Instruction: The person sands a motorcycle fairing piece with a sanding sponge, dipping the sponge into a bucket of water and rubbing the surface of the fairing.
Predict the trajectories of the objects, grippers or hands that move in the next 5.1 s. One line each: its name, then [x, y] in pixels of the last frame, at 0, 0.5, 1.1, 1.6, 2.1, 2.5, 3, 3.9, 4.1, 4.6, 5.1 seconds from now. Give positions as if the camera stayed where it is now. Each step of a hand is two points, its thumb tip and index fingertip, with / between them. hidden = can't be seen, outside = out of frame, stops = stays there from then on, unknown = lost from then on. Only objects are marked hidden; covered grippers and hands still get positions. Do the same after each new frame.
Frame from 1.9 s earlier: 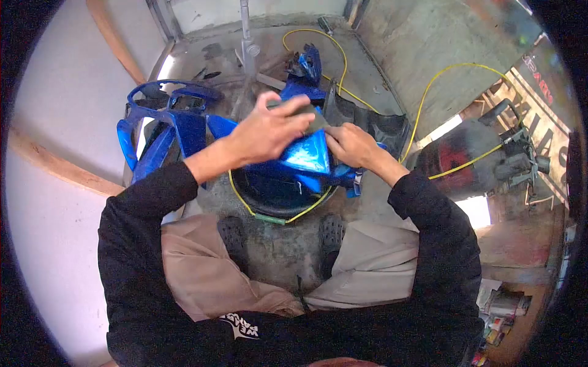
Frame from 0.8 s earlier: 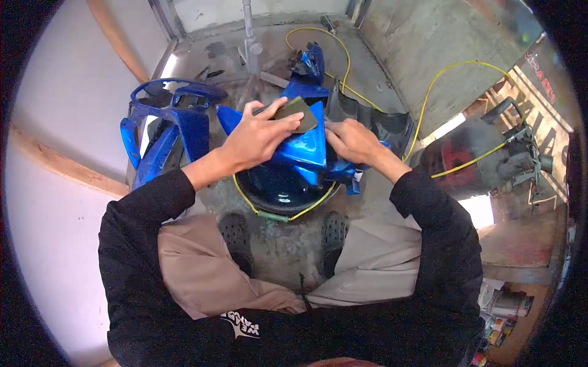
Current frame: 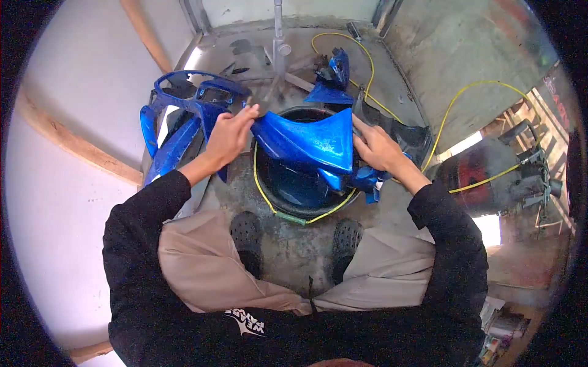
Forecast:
dark green sanding sponge: [254, 109] [256, 110] [312, 140] [316, 144] [339, 167] [334, 131] [325, 122] [290, 117] [304, 123] [294, 124] [308, 133]
left hand: [249, 122]/[259, 108] [249, 123]/[258, 112] [294, 159]/[312, 145] [298, 162]/[314, 145] [314, 177]/[340, 171] [318, 149]/[334, 136] [308, 138]/[327, 126] [275, 128]/[289, 117] [288, 136]/[300, 120] [278, 141]/[292, 124] [293, 151]/[309, 135]
right hand: [352, 135]/[352, 109] [352, 134]/[351, 113] [352, 133]/[351, 113] [354, 133]/[352, 116] [354, 134]/[352, 121] [354, 133]/[351, 119] [355, 131]/[350, 119] [354, 129]/[356, 134] [355, 127]/[355, 133] [355, 122]/[356, 127] [350, 130]/[355, 142]

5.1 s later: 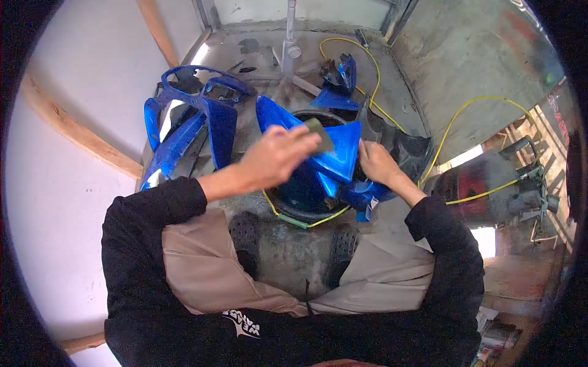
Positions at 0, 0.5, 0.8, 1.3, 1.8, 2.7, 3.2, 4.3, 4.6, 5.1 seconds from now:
dark green sanding sponge: [316, 137] [314, 157] [304, 136] [327, 157] [274, 108] [277, 109] [308, 131] [343, 150] [309, 101] [307, 98]
left hand: [300, 154]/[318, 139] [293, 165]/[310, 150] [289, 155]/[305, 139] [303, 161]/[321, 148] [272, 117]/[280, 106] [268, 122]/[276, 108] [294, 148]/[307, 133] [327, 163]/[342, 153] [306, 82]/[299, 85] [306, 87]/[295, 82]

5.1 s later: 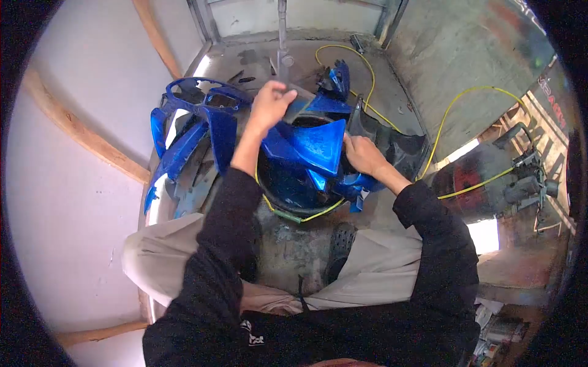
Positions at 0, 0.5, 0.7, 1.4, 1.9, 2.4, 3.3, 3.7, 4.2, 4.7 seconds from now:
dark green sanding sponge: [296, 102] [313, 157] [298, 146] [317, 140] [329, 142] [333, 149] [322, 141] [333, 143] [332, 144] [315, 127]
left hand: [294, 92]/[284, 88] [327, 164]/[311, 145] [310, 149]/[298, 137] [296, 140]/[312, 138] [310, 143]/[327, 139] [313, 153]/[332, 144] [304, 141]/[323, 131] [310, 143]/[330, 133] [309, 145]/[327, 134] [299, 134]/[312, 126]

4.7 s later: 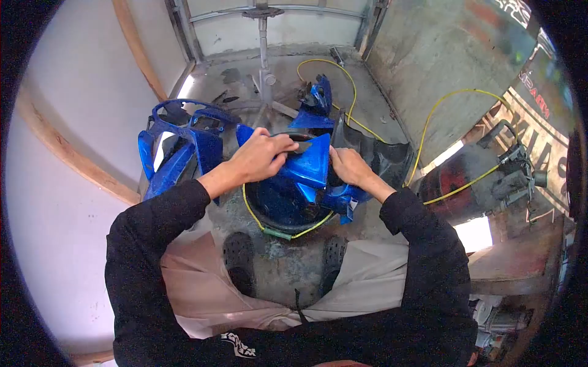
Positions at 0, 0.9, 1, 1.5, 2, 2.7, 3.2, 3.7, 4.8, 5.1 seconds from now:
dark green sanding sponge: [299, 147] [318, 164] [301, 157] [290, 150] [318, 164] [292, 154] [305, 127] [308, 148] [323, 155] [319, 153]
left hand: [283, 155]/[295, 146] [319, 173]/[312, 161] [302, 163]/[293, 151] [291, 155]/[274, 143] [317, 164]/[303, 154] [293, 153]/[282, 148] [307, 120]/[305, 111] [292, 152]/[307, 143] [308, 160]/[318, 153] [305, 161]/[313, 152]

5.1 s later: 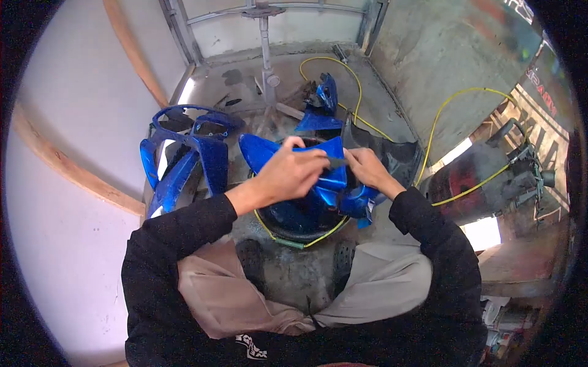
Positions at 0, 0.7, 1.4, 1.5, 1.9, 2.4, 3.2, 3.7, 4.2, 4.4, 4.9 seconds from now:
dark green sanding sponge: [333, 162] [326, 155] [352, 161] [334, 139] [349, 161] [272, 143] [316, 169] [270, 142] [249, 150] [279, 196] [287, 199]
glossy blue pointed fairing piece: [307, 169] [310, 170] [304, 169] [306, 171] [305, 171] [307, 168] [305, 170] [306, 170] [324, 156] [329, 155] [327, 160]
left hand: [318, 171]/[327, 161] [314, 162]/[320, 150] [340, 166]/[349, 154] [330, 148]/[333, 134] [336, 167]/[343, 154] [270, 144]/[274, 135] [306, 176]/[311, 163] [270, 144]/[270, 134] [249, 145]/[249, 142] [277, 187]/[281, 187] [287, 192]/[291, 189]
right hand: [343, 148]/[347, 159] [343, 145]/[348, 159] [343, 150]/[343, 158] [342, 149]/[345, 158] [343, 150]/[346, 158] [343, 146]/[349, 160] [343, 143]/[349, 156] [342, 146]/[349, 159] [360, 140]/[362, 153] [369, 145]/[370, 157] [370, 144]/[369, 155]

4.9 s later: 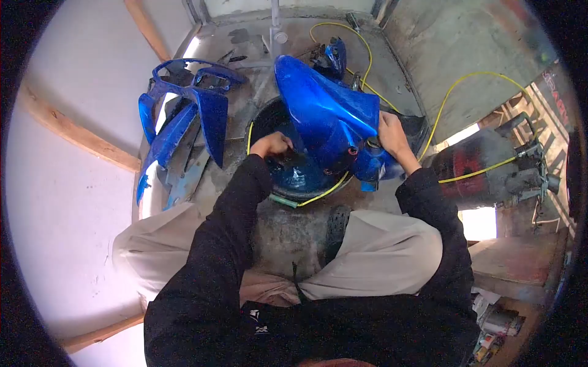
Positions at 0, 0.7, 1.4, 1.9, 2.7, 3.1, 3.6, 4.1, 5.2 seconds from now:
dark green sanding sponge: [285, 157] [284, 156] [271, 152] [345, 96] [350, 126] [345, 118] [337, 117] [306, 106] [277, 93]
glossy blue pointed fairing piece: [329, 117] [329, 113] [322, 120] [317, 128] stops
left hand: [285, 149]/[290, 147] [283, 150]/[285, 149] [271, 146]/[278, 148] [346, 88]/[357, 95] [322, 131]/[346, 123] [326, 127]/[346, 119] [311, 126]/[331, 114] [291, 120]/[298, 107] [273, 92]/[280, 83]
right hand: [376, 105]/[374, 118] [375, 104]/[374, 119] [366, 103]/[369, 118] [361, 109]/[362, 118] [359, 107]/[362, 123] stops

